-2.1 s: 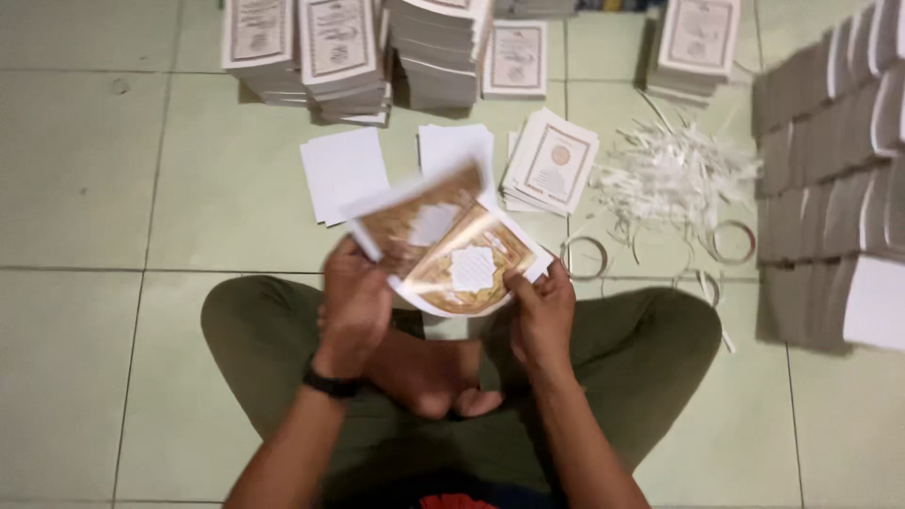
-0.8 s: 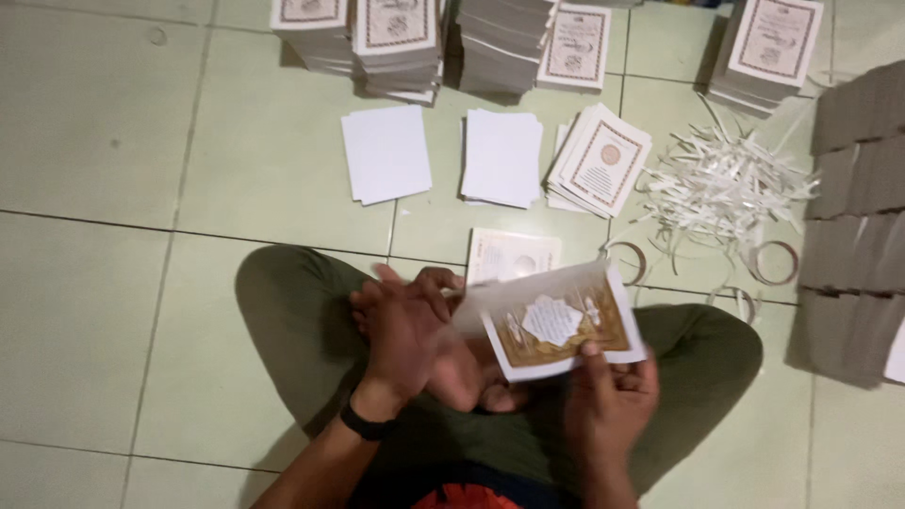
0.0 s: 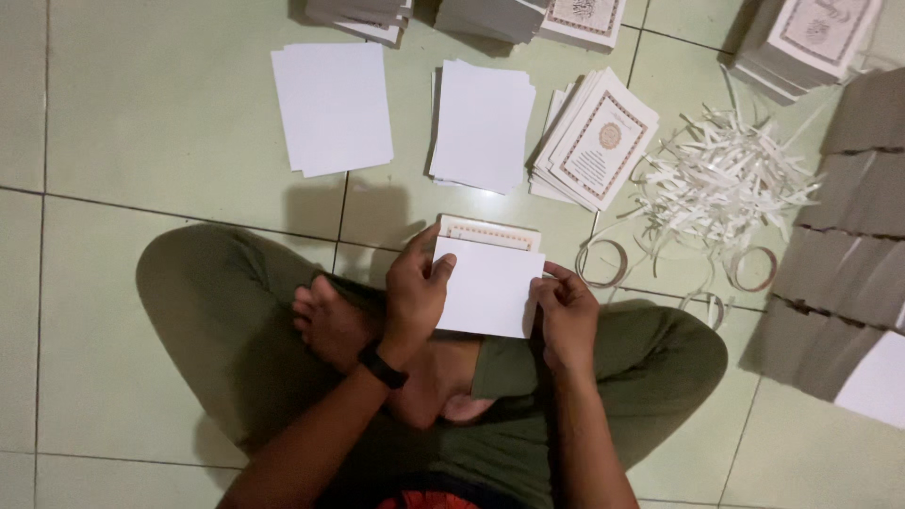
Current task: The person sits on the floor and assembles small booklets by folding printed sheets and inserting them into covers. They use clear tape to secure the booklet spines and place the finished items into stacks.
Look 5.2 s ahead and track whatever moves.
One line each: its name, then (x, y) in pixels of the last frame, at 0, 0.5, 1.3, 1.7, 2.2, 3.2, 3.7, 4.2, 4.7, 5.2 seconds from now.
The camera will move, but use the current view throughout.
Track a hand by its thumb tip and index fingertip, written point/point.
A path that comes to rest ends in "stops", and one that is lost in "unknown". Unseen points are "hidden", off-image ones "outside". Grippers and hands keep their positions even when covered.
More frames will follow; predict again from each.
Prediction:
folded white sheet with gold ornamental print: (488, 287) (491, 267) (492, 264) (491, 262) (490, 263) (490, 262) (490, 263) (483, 264) (486, 267) (480, 270)
left hand: (451, 265)/(441, 238) (448, 247)/(438, 231) (447, 240)/(439, 227) (446, 241)/(438, 228) (445, 243)/(438, 231) (445, 239)/(438, 229) (447, 241)/(439, 226) (472, 234)/(441, 225) (472, 233)/(442, 236) (432, 231)/(435, 240)
right hand: (541, 292)/(549, 276) (541, 269)/(553, 257) (537, 269)/(549, 256) (537, 266)/(547, 256) (537, 267)/(547, 256) (536, 266)/(545, 256) (535, 267)/(546, 257) (498, 242)/(542, 243) (504, 238)/(540, 250) (533, 257)/(539, 253)

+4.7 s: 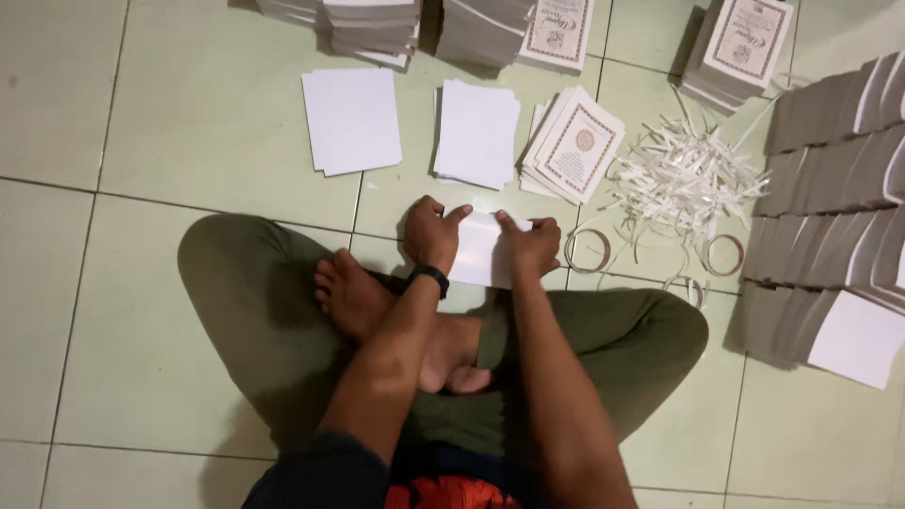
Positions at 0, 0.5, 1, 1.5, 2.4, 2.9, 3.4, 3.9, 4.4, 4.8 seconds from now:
folded white sheet with gold ornamental print: (484, 249) (478, 251) (515, 229) (533, 230) (407, 308) (391, 325) (426, 309) (422, 316) (455, 296) (463, 289)
small booklet with portrait page: hidden hidden (512, 244) (531, 239) (463, 278) (484, 276) (493, 279) (485, 285) (545, 240) (517, 196)
left hand: (470, 215)/(445, 221) (436, 215)/(438, 227) (484, 253)/(499, 210) (499, 247)/(496, 231) (363, 270)/(348, 272) (468, 347)/(482, 308) (485, 378)/(475, 287) (358, 281)/(351, 271) (365, 262)/(365, 269) (463, 313)/(462, 285)
right hand: (499, 223)/(530, 234) (525, 235)/(530, 234) (525, 250)/(533, 207) (531, 255)/(568, 220) (445, 420)/(440, 370) (472, 388)/(484, 344) (498, 362)/(535, 373) (434, 398)/(479, 356) (464, 376)/(522, 325) (498, 353)/(523, 331)

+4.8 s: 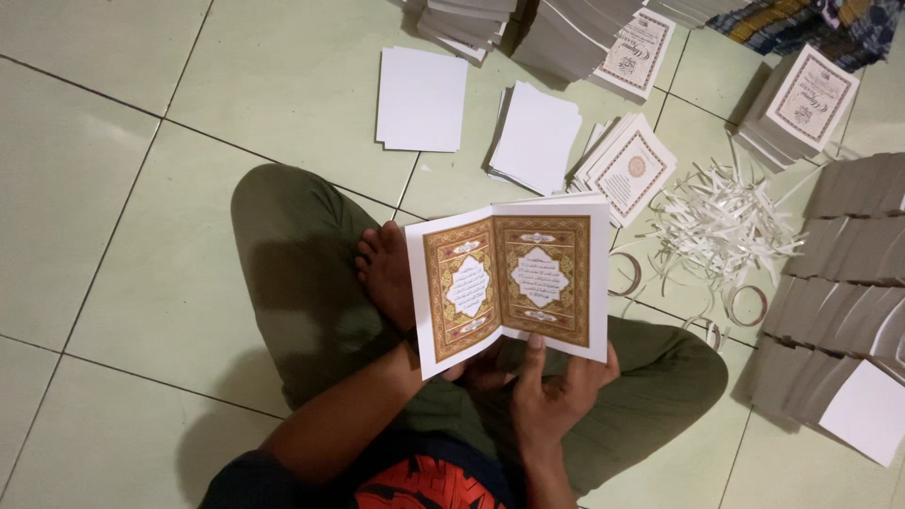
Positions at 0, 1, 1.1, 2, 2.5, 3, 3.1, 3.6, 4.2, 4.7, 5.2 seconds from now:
folded white sheet with gold ornamental print: (503, 283) (511, 285) (511, 285) (552, 295) (563, 354) (727, 401) (749, 424) outside outside (890, 409) (890, 409)
small booklet with portrait page: (566, 206) (567, 204) (567, 204) (555, 293) (564, 352) (727, 401) (749, 424) outside outside (890, 409) (890, 409)
left hand: (491, 310)/(493, 283) (486, 318)/(433, 249) (482, 325)/(397, 240) (511, 249)/(526, 252) (534, 323)/(528, 314) (698, 408)/(694, 362) (718, 432)/(705, 391) (879, 436)/(834, 382) outside/(842, 384) (575, 380)/(613, 350) (576, 347)/(612, 340)
right hand: (543, 344)/(573, 327) (567, 349)/(596, 336) (566, 350)/(599, 337) (610, 380)/(654, 340) (592, 390)/(604, 362) (730, 446)/(724, 428) (757, 459)/(757, 450) outside (892, 436)/(903, 473) (738, 229)/(752, 218) (657, 60)/(679, 94)

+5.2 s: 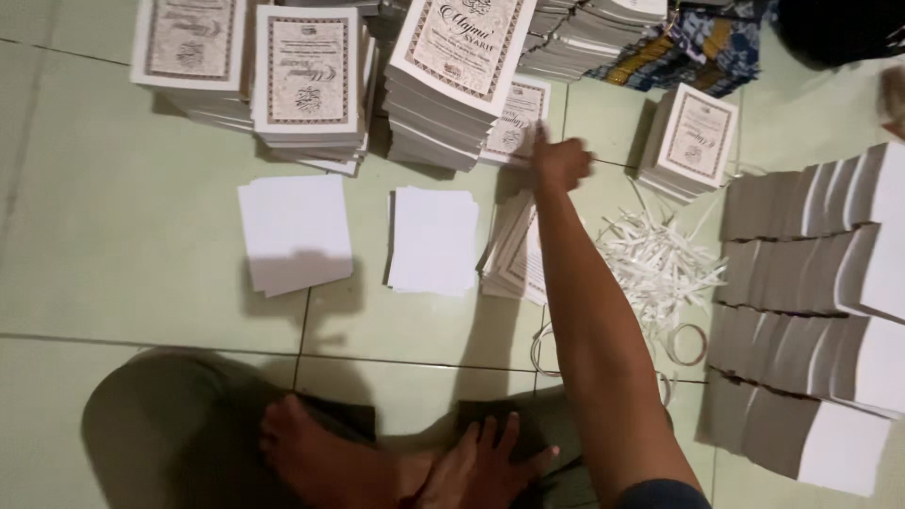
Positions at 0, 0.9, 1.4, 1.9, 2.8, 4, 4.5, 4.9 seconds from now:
small booklet with bordered Arabic text: (699, 134) (661, 116) (630, 125) (451, 456) (461, 492) (435, 488) (433, 485) (418, 483)
left hand: (526, 476)/(561, 457) (519, 472)/(558, 454) (529, 492)/(551, 447) outside/(420, 470) outside/(384, 474) outside/(397, 485) outside/(394, 474) outside/(382, 460)
right hand: (540, 131)/(571, 156) (652, 141)/(673, 160) (641, 159)/(664, 143) outside outside/(536, 497) outside outside outside

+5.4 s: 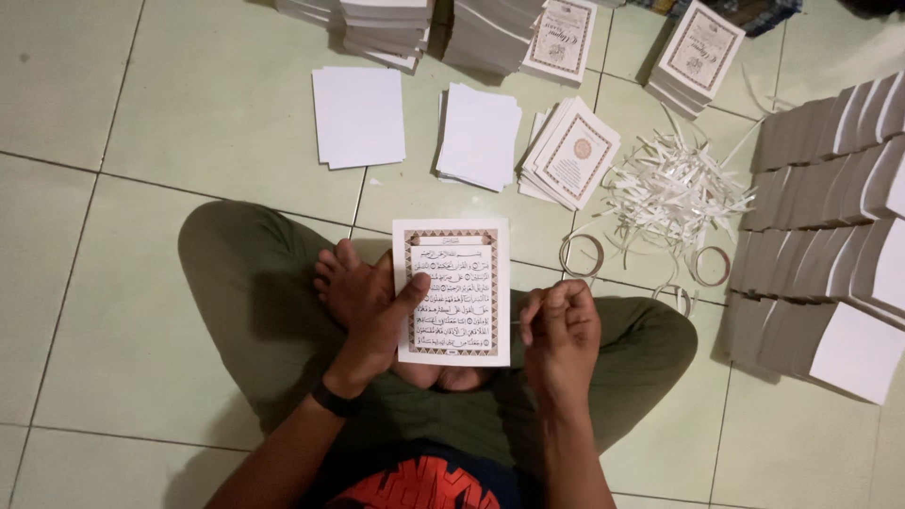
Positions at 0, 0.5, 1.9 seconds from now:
small booklet with bordered Arabic text: (451, 293) (461, 311) (340, 270)
left hand: (433, 287)/(427, 272) (436, 300)/(444, 278) (311, 271)/(317, 259)
right hand: (557, 296)/(552, 305) (553, 314)/(551, 334) (689, 307)/(689, 314)

